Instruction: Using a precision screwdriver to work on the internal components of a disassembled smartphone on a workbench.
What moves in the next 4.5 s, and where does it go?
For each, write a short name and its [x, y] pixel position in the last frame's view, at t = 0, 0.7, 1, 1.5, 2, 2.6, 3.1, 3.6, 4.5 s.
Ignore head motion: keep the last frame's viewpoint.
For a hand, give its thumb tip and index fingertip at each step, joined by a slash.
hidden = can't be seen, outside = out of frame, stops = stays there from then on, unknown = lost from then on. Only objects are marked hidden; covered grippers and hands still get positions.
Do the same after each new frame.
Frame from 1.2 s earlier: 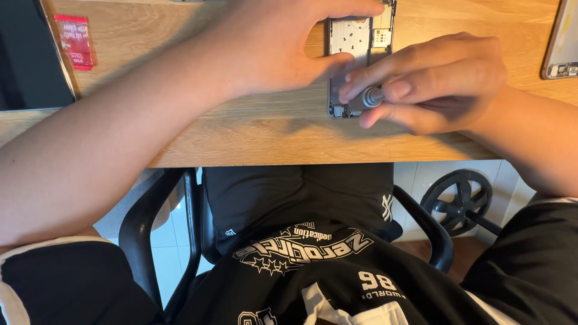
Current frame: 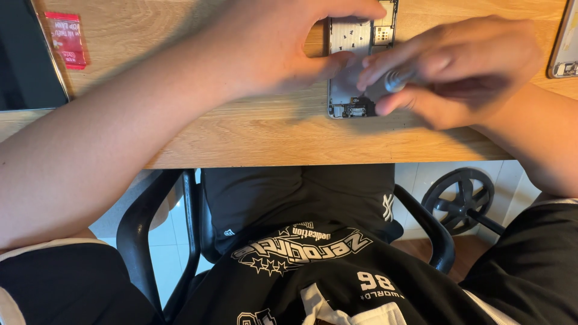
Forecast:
gray precision screwdriver: [393, 81] [428, 15] [424, 20] [424, 23] [418, 85] [403, 105] [424, 76] [439, 23] [418, 58]
left hand: [367, 72]/[377, 30] [367, 72]/[375, 63] [370, 72]/[374, 64] [364, 72]/[377, 67] [353, 89]/[392, 41] [348, 89]/[383, 46] [346, 89]/[385, 48] [346, 96]/[400, 24] [339, 91]/[377, 39]
right hand: [388, 104]/[426, 60] [411, 41]/outside [407, 45]/outside [406, 45]/outside [455, 99]/[410, 73] [390, 123]/[436, 105] [428, 102]/[487, 44] [425, 41]/outside [449, 74]/[444, 50]

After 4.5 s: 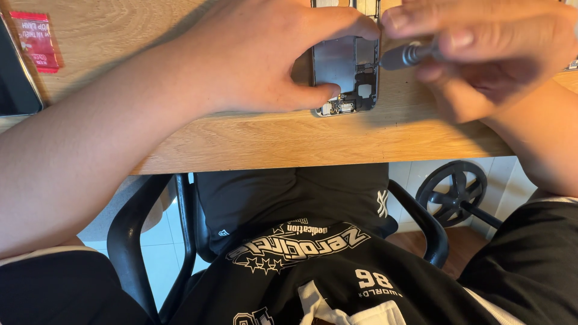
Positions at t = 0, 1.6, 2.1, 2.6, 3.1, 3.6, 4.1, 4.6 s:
gray precision screwdriver: [411, 54] [410, 11] [418, 6] [424, 1] [423, 6] [418, 43] [364, 105] [365, 104]
left hand: [330, 90]/[368, 36] [339, 107]/[329, 2] [353, 91]/[355, 20] [356, 54]/[364, 46] [358, 57]/[367, 52] [347, 56]/[369, 17] [345, 48]/[367, 14] [345, 48]/[368, 12]
right hand: [442, 70]/[438, 46] [388, 40]/[422, 23] [390, 37]/[465, 7] [403, 24]/outside [390, 33]/outside [392, 71]/[491, 6] [358, 136]/[375, 105] [359, 133]/[377, 104]

